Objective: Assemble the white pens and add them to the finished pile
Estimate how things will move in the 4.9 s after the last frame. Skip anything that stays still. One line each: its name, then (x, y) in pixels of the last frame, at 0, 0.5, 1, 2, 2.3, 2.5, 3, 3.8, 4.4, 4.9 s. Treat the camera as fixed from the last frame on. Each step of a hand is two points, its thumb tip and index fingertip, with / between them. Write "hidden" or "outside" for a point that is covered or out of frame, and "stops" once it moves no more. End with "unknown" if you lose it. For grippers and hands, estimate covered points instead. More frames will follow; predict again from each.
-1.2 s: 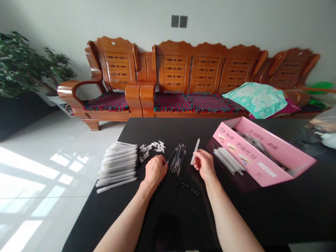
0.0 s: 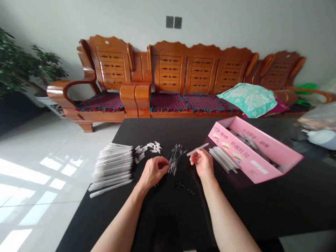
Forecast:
white pen barrel: (197, 149) (198, 149) (191, 154) (194, 152) (194, 152) (194, 152) (193, 152) (187, 155) stops
left hand: (167, 167)/(169, 166) (169, 167)/(171, 168) (173, 162)/(172, 162) (177, 179)/(180, 181) (178, 180)/(183, 182) (178, 180)/(180, 183) (174, 167)/(177, 166) (176, 163)/(173, 163) (176, 163)/(172, 163) (175, 161)/(173, 168)
right hand: (197, 150)/(197, 153) (196, 150)/(196, 153) (193, 154)/(191, 153) (195, 152)/(193, 151) (195, 152)/(192, 151) (195, 152)/(192, 151) (193, 153)/(192, 151) (186, 156)/(186, 155) stops

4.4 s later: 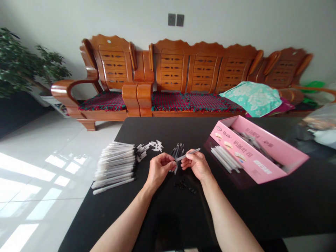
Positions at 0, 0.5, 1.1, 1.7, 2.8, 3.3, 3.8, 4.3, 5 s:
white pen cap: hidden hidden hidden hidden hidden hidden hidden (164, 156) (171, 160)
left hand: (178, 162)/(174, 162) (177, 160)/(174, 167) (175, 159)/(175, 166) (177, 162)/(173, 160) (180, 165)/(176, 169) (159, 156)/(160, 147) (157, 157)/(160, 158) (165, 155)/(165, 154) (173, 160)/(171, 158)
right hand: (187, 155)/(187, 155) (187, 155)/(186, 156) (186, 155)/(186, 157) (186, 155)/(186, 157) (186, 156)/(185, 157) (189, 154)/(187, 146) (191, 153)/(189, 149) (193, 150)/(190, 150) (187, 154)/(185, 155)

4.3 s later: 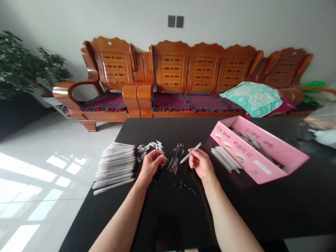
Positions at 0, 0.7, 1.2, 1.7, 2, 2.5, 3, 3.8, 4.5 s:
white pen barrel: (191, 153) (186, 157) (186, 157) (185, 157) (146, 153) hidden hidden hidden hidden
white pen cap: (164, 157) (171, 160) (175, 162) hidden hidden hidden hidden hidden hidden
white pen barrel: hidden hidden hidden hidden hidden hidden hidden (207, 149) (193, 153)
left hand: (165, 155)/(165, 155) (173, 160)/(171, 159) (176, 161)/(176, 161) (175, 163)/(179, 159) (137, 157)/(139, 155) (101, 170)/(103, 167) (101, 167)/(101, 162) (166, 162)/(170, 159) (163, 163)/(163, 165)
right hand: (193, 151)/(190, 150) (187, 154)/(185, 155) (187, 154)/(185, 156) (188, 154)/(185, 155) (195, 148)/(190, 147) (196, 149)/(191, 147) (208, 152)/(208, 151) (209, 153)/(209, 153) (194, 150)/(195, 154)

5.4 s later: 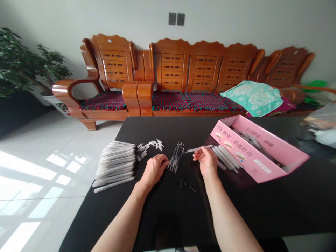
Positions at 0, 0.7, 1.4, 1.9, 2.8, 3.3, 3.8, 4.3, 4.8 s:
white pen barrel: (200, 148) (200, 149) (189, 154) (197, 151) (195, 151) (190, 153) (189, 153) stops
left hand: (168, 162)/(168, 164) (168, 161)/(169, 163) (174, 162)/(178, 158) (183, 175)/(188, 173) (177, 159)/(178, 159) (176, 158)/(174, 160) (177, 160)/(174, 161) (177, 160)/(174, 161) (177, 160)/(173, 158)
right hand: (202, 147)/(202, 149) (201, 148)/(201, 150) (192, 150)/(192, 152) (198, 149)/(197, 149) (198, 149)/(196, 149) (193, 151)/(192, 150) (191, 152)/(190, 151) stops

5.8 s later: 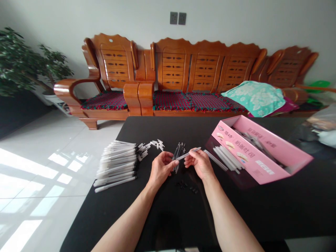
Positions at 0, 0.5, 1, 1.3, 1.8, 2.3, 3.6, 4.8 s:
white pen barrel: (188, 154) (188, 154) (188, 155) (193, 154) (195, 152) (194, 151) (189, 155) hidden
small black pen tip: (175, 160) (175, 160) (177, 164) (185, 165) (183, 161) (181, 158) hidden hidden
white pen cap: hidden hidden hidden hidden hidden (171, 158) (180, 161) hidden
left hand: (178, 160)/(175, 161) (176, 158)/(176, 165) (179, 160)/(177, 168) (168, 156)/(169, 150) (162, 158)/(167, 154) (173, 157)/(173, 159) (179, 162)/(180, 167) (103, 170)/(104, 167)

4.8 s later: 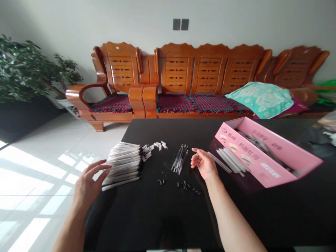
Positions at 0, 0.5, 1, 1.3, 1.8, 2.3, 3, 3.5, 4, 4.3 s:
white pen barrel: (219, 162) (213, 156) (214, 157) (216, 157) (202, 157) (208, 151) (206, 151) (190, 161) (200, 154) (201, 154)
thin ink refill: hidden hidden hidden (177, 154) (177, 150) (185, 158) (185, 159) (184, 170) hidden hidden
left hand: (110, 169)/(111, 167) (109, 160)/(107, 155) (172, 163)/(174, 161) (174, 163)/(174, 163) (171, 158)/(172, 160) (175, 164)/(175, 166) (176, 164)/(175, 167) (189, 171)/(184, 165) (182, 174)/(180, 174) (182, 185)/(183, 184)
right hand: (198, 150)/(194, 149) (211, 156)/(211, 154) (215, 157)/(215, 160) (217, 159)/(217, 161) (204, 149)/(203, 151) (215, 148)/(212, 149) (213, 148)/(210, 149) (193, 155)/(190, 157) (204, 151)/(203, 152) (205, 152)/(203, 151)

